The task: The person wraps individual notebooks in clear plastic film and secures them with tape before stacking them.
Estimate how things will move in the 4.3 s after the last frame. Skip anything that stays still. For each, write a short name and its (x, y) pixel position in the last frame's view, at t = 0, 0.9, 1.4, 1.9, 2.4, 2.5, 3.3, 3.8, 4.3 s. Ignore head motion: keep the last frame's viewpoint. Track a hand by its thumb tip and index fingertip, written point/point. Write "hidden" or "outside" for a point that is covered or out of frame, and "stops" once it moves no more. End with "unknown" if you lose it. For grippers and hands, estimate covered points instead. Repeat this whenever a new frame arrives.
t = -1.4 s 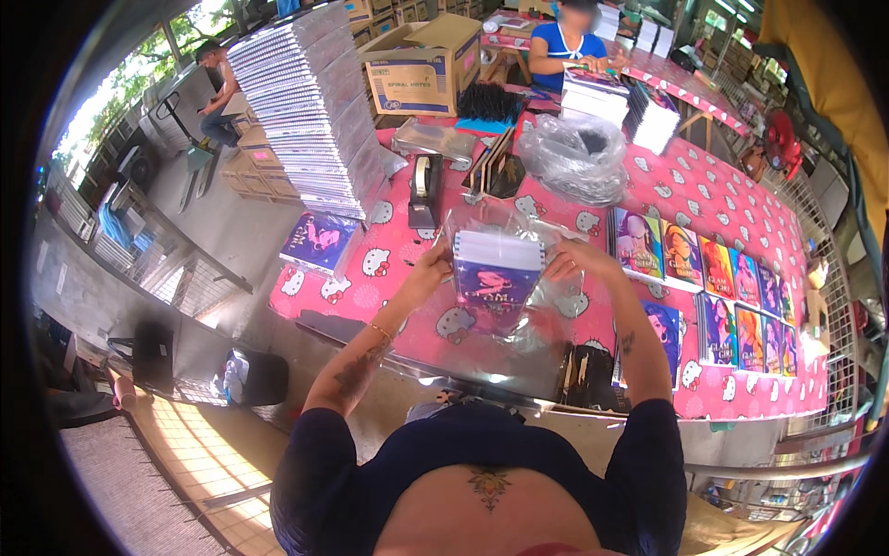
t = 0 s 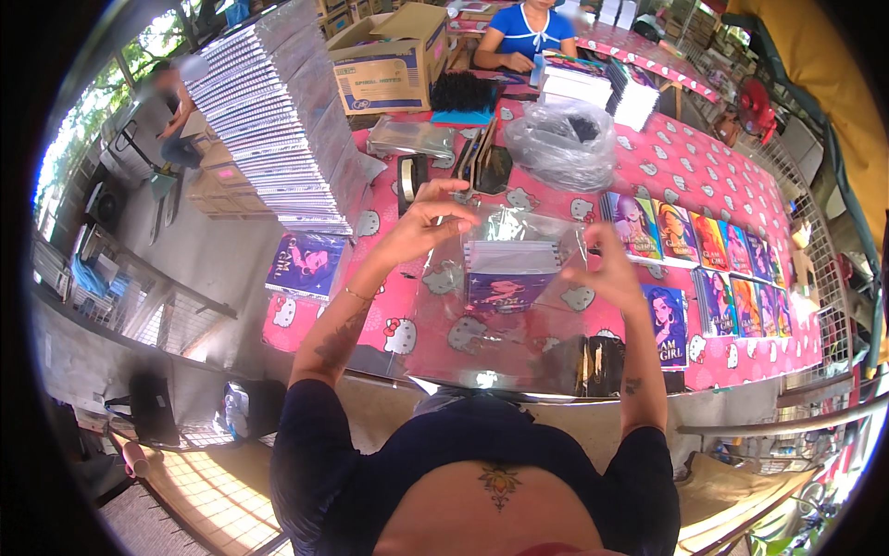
left hand: (468, 230)/(473, 225) (489, 189)/(482, 176) (487, 250)/(494, 222) (485, 271)/(486, 243) (401, 213)/(389, 211) (403, 208)/(402, 212) (500, 245)/(494, 246) (517, 280)/(522, 236) (489, 267)/(479, 234)
right hand: (565, 272)/(575, 240) (516, 226)/(504, 206) (524, 273)/(514, 212) (517, 270)/(519, 253) (515, 241)/(513, 237) (519, 242)/(517, 236) (517, 245)/(515, 232) (468, 306)/(440, 295) (541, 281)/(541, 243)

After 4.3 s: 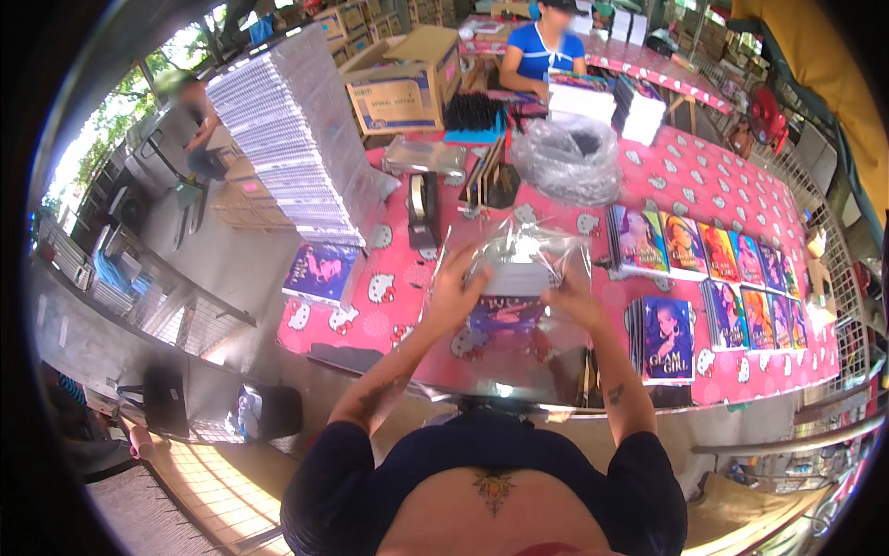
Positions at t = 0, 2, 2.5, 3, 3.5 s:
left hand: (489, 275)/(480, 244) (513, 264)/(519, 260) (509, 269)/(511, 255) (492, 264)/(498, 245) (491, 308)/(495, 282)
right hand: (540, 290)/(543, 253) (517, 320)/(506, 287) (515, 253)/(516, 230) (509, 257)/(503, 237) (524, 295)/(517, 281)

